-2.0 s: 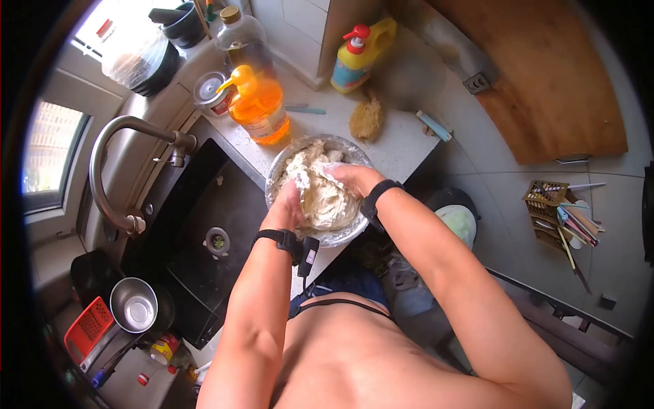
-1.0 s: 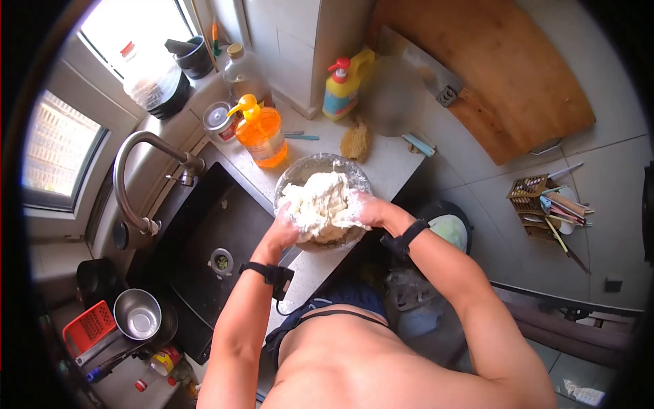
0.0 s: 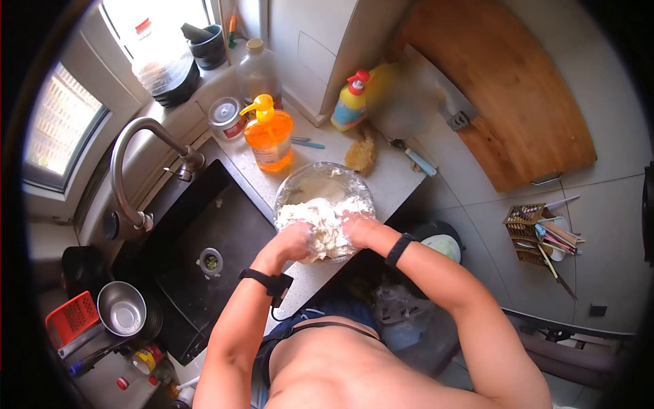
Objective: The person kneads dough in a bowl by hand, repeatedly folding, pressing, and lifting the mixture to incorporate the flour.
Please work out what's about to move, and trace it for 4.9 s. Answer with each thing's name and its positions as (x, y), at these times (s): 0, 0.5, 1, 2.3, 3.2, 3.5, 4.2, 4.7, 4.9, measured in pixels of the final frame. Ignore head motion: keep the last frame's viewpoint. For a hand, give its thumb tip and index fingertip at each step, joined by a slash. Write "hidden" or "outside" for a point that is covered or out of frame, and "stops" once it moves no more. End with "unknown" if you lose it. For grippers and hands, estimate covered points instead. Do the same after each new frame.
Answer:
white sticky dough: (323, 225) (314, 221) (317, 226) (332, 240) (299, 227) (299, 231) (312, 239) (324, 233) (327, 237)
metal mixing bowl: (324, 211) (322, 213) (324, 221) (324, 234) (328, 229) (328, 229) (320, 229) stops
left hand: (311, 248)/(313, 239) (313, 250)/(309, 240) (311, 247)/(311, 243) (296, 256)/(301, 251) (273, 219)/(313, 207) (282, 223)/(318, 214) (305, 263)/(309, 244) (327, 234)/(337, 239) (330, 228)/(341, 231)
right hand: (351, 234)/(343, 226) (333, 221)/(333, 220) (340, 232)/(342, 230) (345, 223)/(334, 223) (299, 242)/(291, 239) (305, 233)/(300, 228) (322, 227)/(321, 215) (314, 258)/(311, 250) (324, 272)/(320, 266)

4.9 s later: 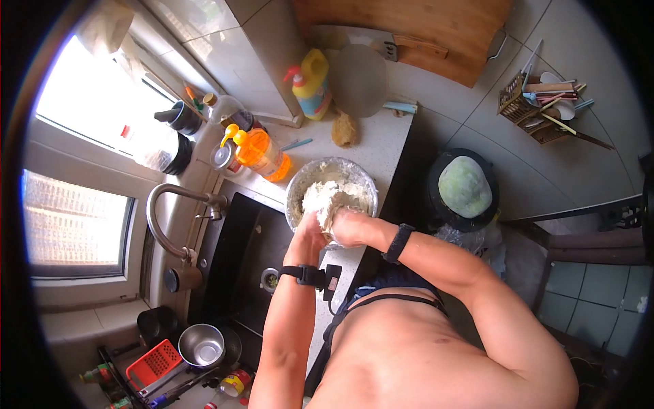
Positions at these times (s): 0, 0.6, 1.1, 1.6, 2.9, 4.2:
white sticky dough: (330, 202) (329, 204) (340, 192) (328, 196) (327, 202) (322, 207)
left hand: (328, 194)/(341, 192) (325, 188)/(338, 183) (315, 197)/(332, 196) (331, 189)/(337, 181) (299, 194)/(324, 179) (293, 199)/(317, 188)
right hand: (341, 233)/(338, 231) (354, 226)/(350, 221) (361, 150)/(337, 148) (345, 166)/(322, 170) (336, 214)/(328, 210) (334, 216)/(322, 219)

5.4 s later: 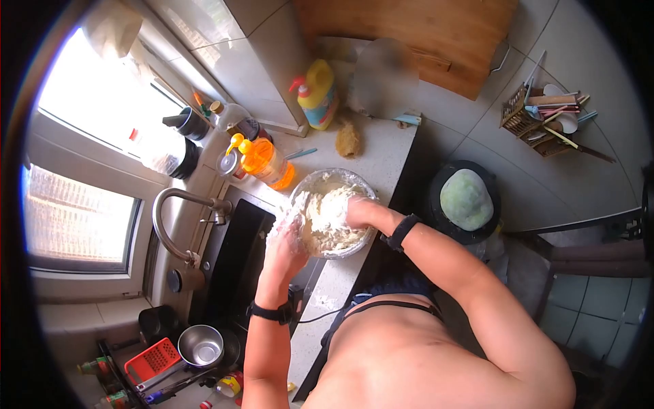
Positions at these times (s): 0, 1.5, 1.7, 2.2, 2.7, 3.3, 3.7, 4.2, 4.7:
left hand: (309, 239)/(306, 220) (319, 210)/(316, 195) (319, 207)/(318, 191) (313, 203)/(317, 195) (309, 200)/(317, 195) (310, 200)/(318, 198) (310, 197)/(317, 195) (314, 193)/(324, 194) (321, 199)/(329, 201)
right hand: (345, 219)/(339, 213) (345, 217)/(340, 208) (335, 215)/(337, 199) (349, 201)/(354, 194) (332, 190)/(338, 194) (333, 182)/(329, 185) (328, 181)/(326, 187) (326, 186)/(326, 193) (334, 193)/(332, 200)

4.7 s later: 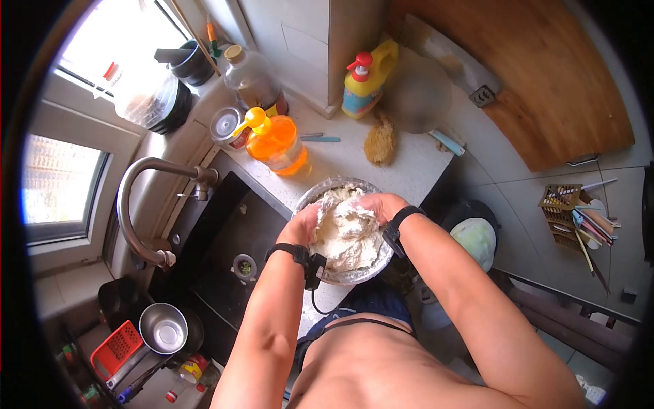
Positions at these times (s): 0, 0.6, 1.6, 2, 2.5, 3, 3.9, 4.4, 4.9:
white sticky dough: (345, 230) (344, 220) (347, 226) (344, 232) (340, 221) (338, 217) (340, 227) (342, 253) (346, 254)
metal mixing bowl: (343, 230) (344, 220) (339, 208) (340, 217) (340, 217) (340, 217) (340, 217) (340, 239) (336, 244)
left hand: (332, 206)/(339, 209) (327, 202)/(334, 202) (336, 252)/(340, 222) (341, 259)/(341, 231) (332, 257)/(331, 249) (334, 250)/(331, 247) (329, 261)/(331, 256) (334, 268)/(334, 252) (329, 256)/(328, 242)
right hand: (351, 207)/(344, 211) (358, 205)/(353, 205) (363, 243)/(351, 214) (380, 255)/(377, 250) (374, 251)/(366, 246) (364, 243)/(359, 240) (363, 239)/(360, 232) (357, 257)/(352, 240) (369, 251)/(355, 228)

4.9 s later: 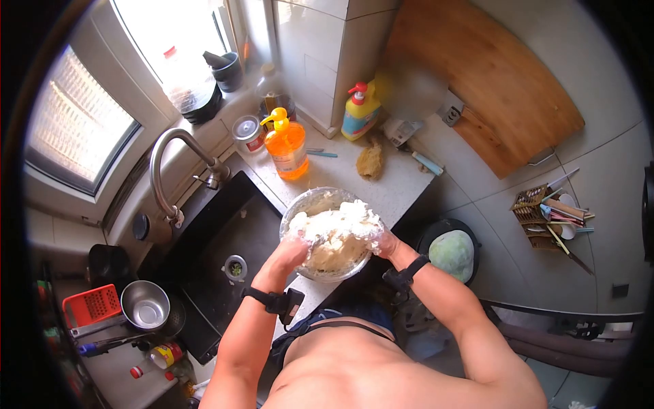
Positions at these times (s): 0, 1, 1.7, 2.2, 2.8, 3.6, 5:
white sticky dough: (335, 235) (333, 226) (333, 237) (332, 233) (332, 236) (335, 216) (330, 212)
metal mixing bowl: (326, 234) (330, 230) (331, 235) (331, 233) (331, 236) (332, 219) (330, 199)
left hand: (320, 237)/(320, 227) (320, 226)/(322, 222) (316, 227)/(322, 225) (323, 212)/(331, 213) (320, 220)/(324, 223) (322, 206)/(330, 201) (322, 236)/(325, 224)
right hand: (354, 228)/(344, 213) (343, 213)/(335, 206) (338, 207)/(329, 211) (339, 205)/(331, 212) (336, 207)/(332, 217) (350, 200)/(345, 206) (353, 231)/(349, 229)

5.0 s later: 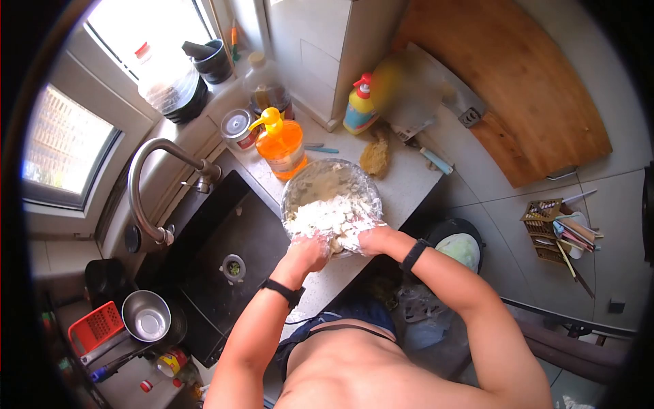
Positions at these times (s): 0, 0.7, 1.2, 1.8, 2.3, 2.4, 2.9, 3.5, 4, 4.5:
white sticky dough: (332, 222) (328, 209) (330, 204) (336, 230) (336, 234) (337, 235) (330, 245) stops
metal mixing bowl: (331, 207) (331, 210) (332, 210) (336, 237) (336, 237) (336, 237) (336, 237) (333, 247) (332, 246) (333, 239)
left hand: (323, 247)/(326, 233) (322, 235)/(321, 231) (325, 231)/(324, 223) (324, 234)/(326, 222) (332, 235)/(334, 216) (334, 238)/(335, 219) (315, 239)/(324, 234) (316, 230)/(329, 232) (317, 231)/(323, 227) (332, 262)/(328, 244)
right hand: (357, 245)/(352, 240) (357, 234)/(352, 233) (348, 225)/(345, 224) (345, 221)/(343, 209) (346, 219)/(342, 216) (347, 222)/(342, 219) (346, 225)/(335, 225) (350, 235)/(344, 237) (347, 229)/(338, 232) (342, 244)/(333, 236)

